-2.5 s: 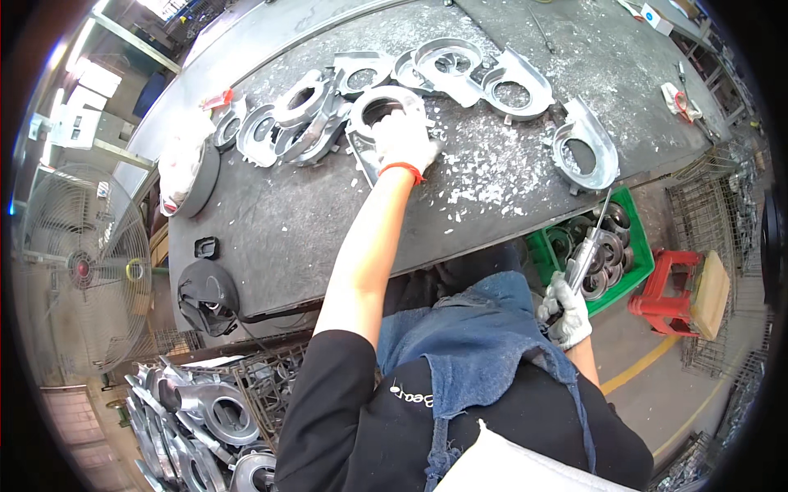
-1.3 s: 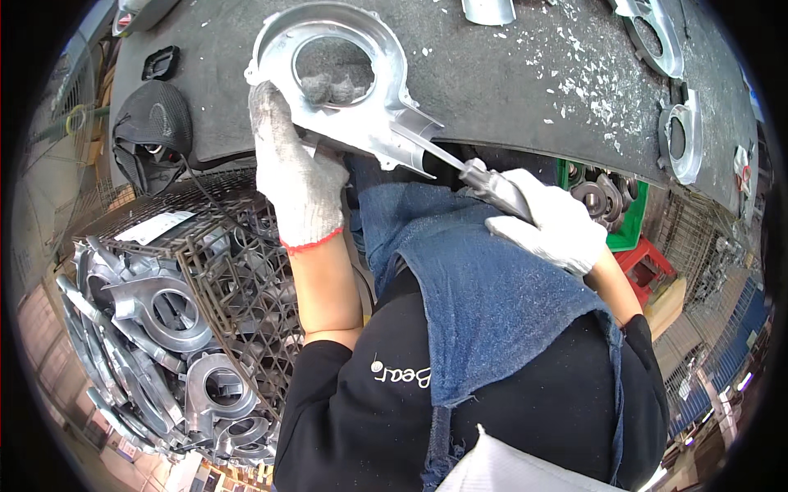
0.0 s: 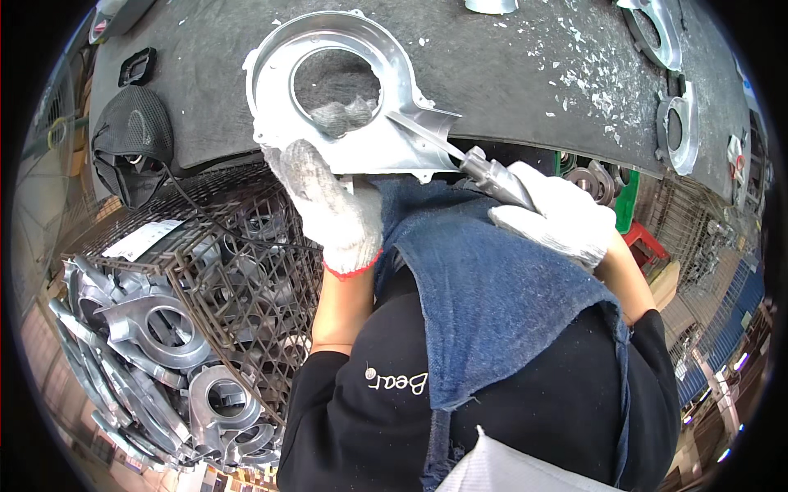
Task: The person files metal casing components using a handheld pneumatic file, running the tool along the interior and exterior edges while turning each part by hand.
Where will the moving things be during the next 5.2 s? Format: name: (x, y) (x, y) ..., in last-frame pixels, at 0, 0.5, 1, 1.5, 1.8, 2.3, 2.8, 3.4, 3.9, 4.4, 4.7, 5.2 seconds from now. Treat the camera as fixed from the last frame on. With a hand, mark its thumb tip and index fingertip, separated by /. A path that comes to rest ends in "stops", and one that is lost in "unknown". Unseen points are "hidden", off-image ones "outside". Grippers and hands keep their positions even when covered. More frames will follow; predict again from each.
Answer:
silver metal casing: (345, 101) (381, 95) (398, 96) (406, 96) (405, 96) (413, 98) (415, 101) (421, 99) (447, 104) (412, 10) (492, 13) (463, 25)
handheld pneumatic file: (485, 173) (476, 185) (465, 152) (466, 152) (466, 150) (481, 106) (487, 116) (513, 116) (538, 154) (549, 129) (469, 128) (501, 63)
left hand: (343, 156)/(290, 137) (307, 118)/(311, 99) (303, 118)/(342, 89) (318, 125)/(334, 104) (325, 124)/(340, 99) (343, 123)/(332, 101) (351, 127)/(334, 106) (370, 140)/(329, 116) (436, 167)/(359, 110) (371, 5)/outside (448, 25)/outside (411, 55)/outside
right hand: (494, 213)/(505, 183) (485, 223)/(496, 187) (480, 201)/(499, 159) (475, 189)/(496, 152) (474, 190)/(496, 155) (494, 148)/(516, 124) (498, 153)/(518, 128) (519, 152)/(533, 150) (541, 190)/(547, 201) (551, 167)/(550, 183) (476, 156)/(486, 177) (518, 99)/(541, 86)

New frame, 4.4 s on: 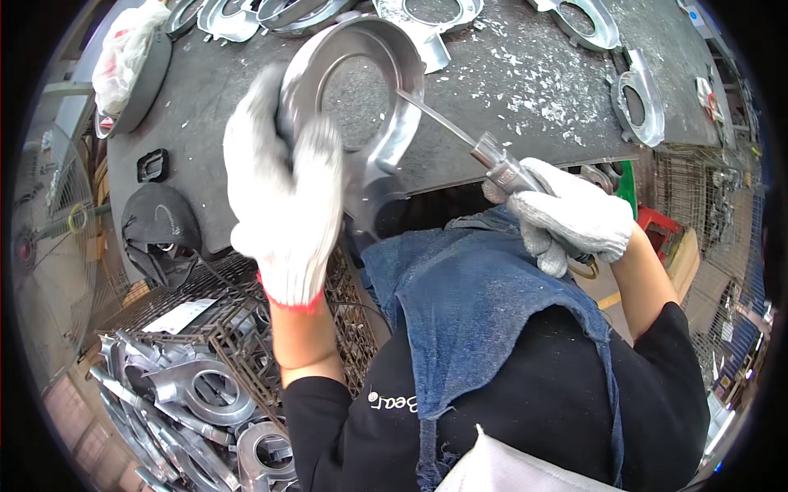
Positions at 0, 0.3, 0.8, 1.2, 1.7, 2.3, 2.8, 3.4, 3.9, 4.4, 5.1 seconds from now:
silver metal casing: (355, 108) (412, 89) (400, 102) (381, 109) (423, 101) (330, 152) (319, 117) (322, 116) (318, 113) (314, 115) (394, 146)
handheld pneumatic file: (499, 161) (433, 182) (450, 115) (433, 155) (464, 124) (396, 217) (397, 125) (397, 88) (402, 155) (409, 141) (439, 229)
left hand: (324, 115)/(281, 74) (386, 109)/(378, 39) (369, 138)/(344, 67) (341, 186)/(317, 166) (369, 122)/(369, 87) (288, 57)/(279, 46) (332, 33)/(325, 37) (340, 30)/(339, 37) (342, 32)/(344, 36) (323, 43)/(324, 42) (354, 224)/(365, 223)
right hand: (504, 193)/(517, 206) (441, 204)/(461, 217) (472, 142)/(491, 122) (451, 188)/(465, 188) (476, 149)/(497, 131) (410, 240)/(442, 241) (426, 145)/(440, 129) (423, 109)/(437, 88) (435, 177)/(452, 173) (442, 157)/(455, 150) (468, 264)/(469, 241)

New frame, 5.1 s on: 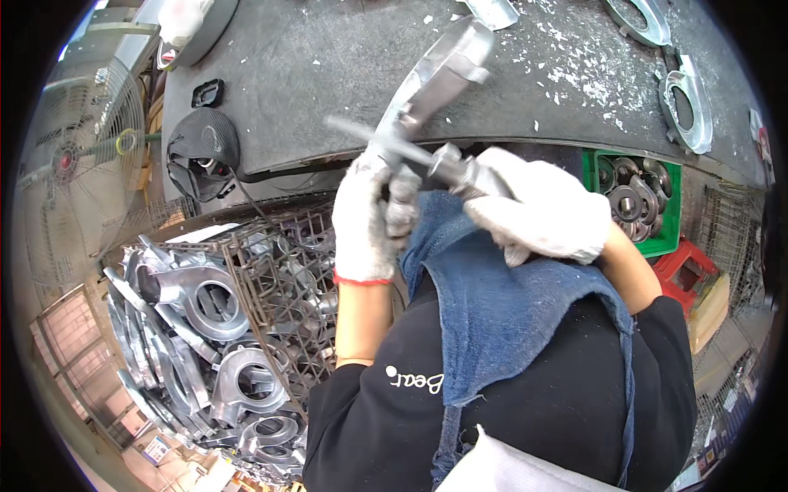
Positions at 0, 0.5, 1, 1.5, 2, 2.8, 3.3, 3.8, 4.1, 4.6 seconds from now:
silver metal casing: (425, 89) (435, 98) (438, 108) (446, 108) (464, 121) (457, 113) (458, 115) (403, 123) (407, 101) (449, 146)
handheld pneumatic file: (456, 170) (477, 180) (469, 190) (497, 163) (507, 164) (519, 165) (496, 209) (516, 147) (540, 139) (520, 178)
left hand: (376, 153)/(388, 156) (394, 170)/(404, 168) (403, 179)/(408, 174) (408, 183)/(414, 179) (439, 190)/(434, 182) (430, 191)/(427, 179) (427, 195)/(431, 188) (413, 195)/(393, 176) (437, 160)/(410, 134) (470, 152)/(467, 120)
right hand: (477, 206)/(487, 192) (487, 202)/(499, 195) (476, 214)/(494, 213) (499, 194)/(515, 181) (504, 196)/(514, 194) (512, 194)/(522, 185) (497, 242)/(508, 226) (506, 174)/(521, 171) (529, 162)/(537, 168) (522, 206)/(532, 180)

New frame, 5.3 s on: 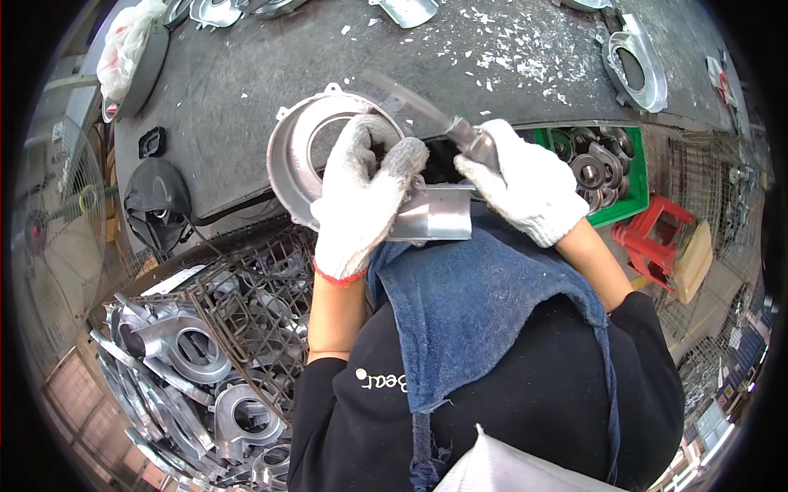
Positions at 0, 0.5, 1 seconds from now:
silver metal casing: (351, 166) (290, 163) (311, 171)
handheld pneumatic file: (470, 140) (478, 140) (466, 158)
left hand: (413, 147)/(400, 148) (367, 165)/(354, 165) (368, 162)/(350, 134)
right hand: (462, 163)/(486, 140) (468, 172)/(482, 146) (460, 194)/(467, 148)

